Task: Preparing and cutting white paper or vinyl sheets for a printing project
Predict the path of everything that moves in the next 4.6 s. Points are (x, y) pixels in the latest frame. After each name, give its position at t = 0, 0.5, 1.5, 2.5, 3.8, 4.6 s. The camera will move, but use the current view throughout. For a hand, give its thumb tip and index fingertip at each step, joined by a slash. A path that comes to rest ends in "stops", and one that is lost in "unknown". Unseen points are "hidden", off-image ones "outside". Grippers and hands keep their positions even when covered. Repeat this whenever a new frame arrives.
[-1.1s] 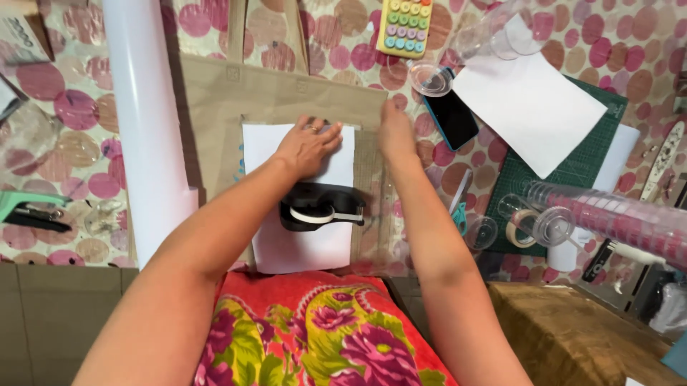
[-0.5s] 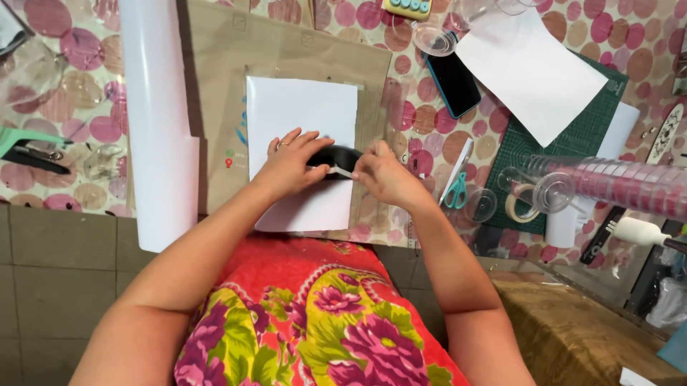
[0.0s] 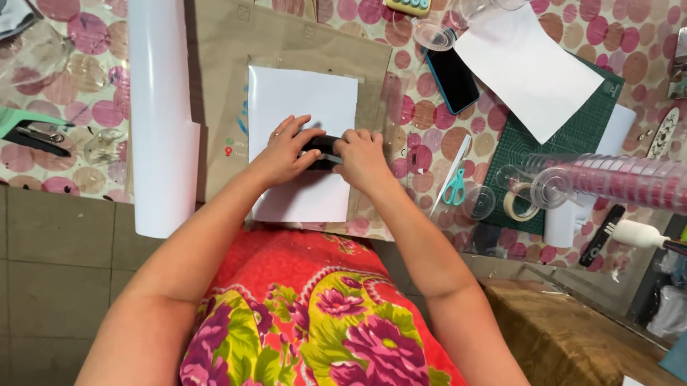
short strip of tape: hidden (331, 156) (389, 189) (346, 220) stops
short strip of tape: hidden hidden hidden hidden (363, 158) (256, 222)
left hand: (318, 152)/(323, 132) (317, 152)/(323, 133) (327, 212)/(339, 197) (316, 223)/(337, 220) (312, 169)/(336, 156) (240, 222)/(256, 213)
right hand: (337, 171)/(337, 151) (335, 159)/(337, 156) (386, 192)/(386, 187) (343, 221)/(352, 211) (369, 160)/(373, 160) (264, 223)/(265, 222)

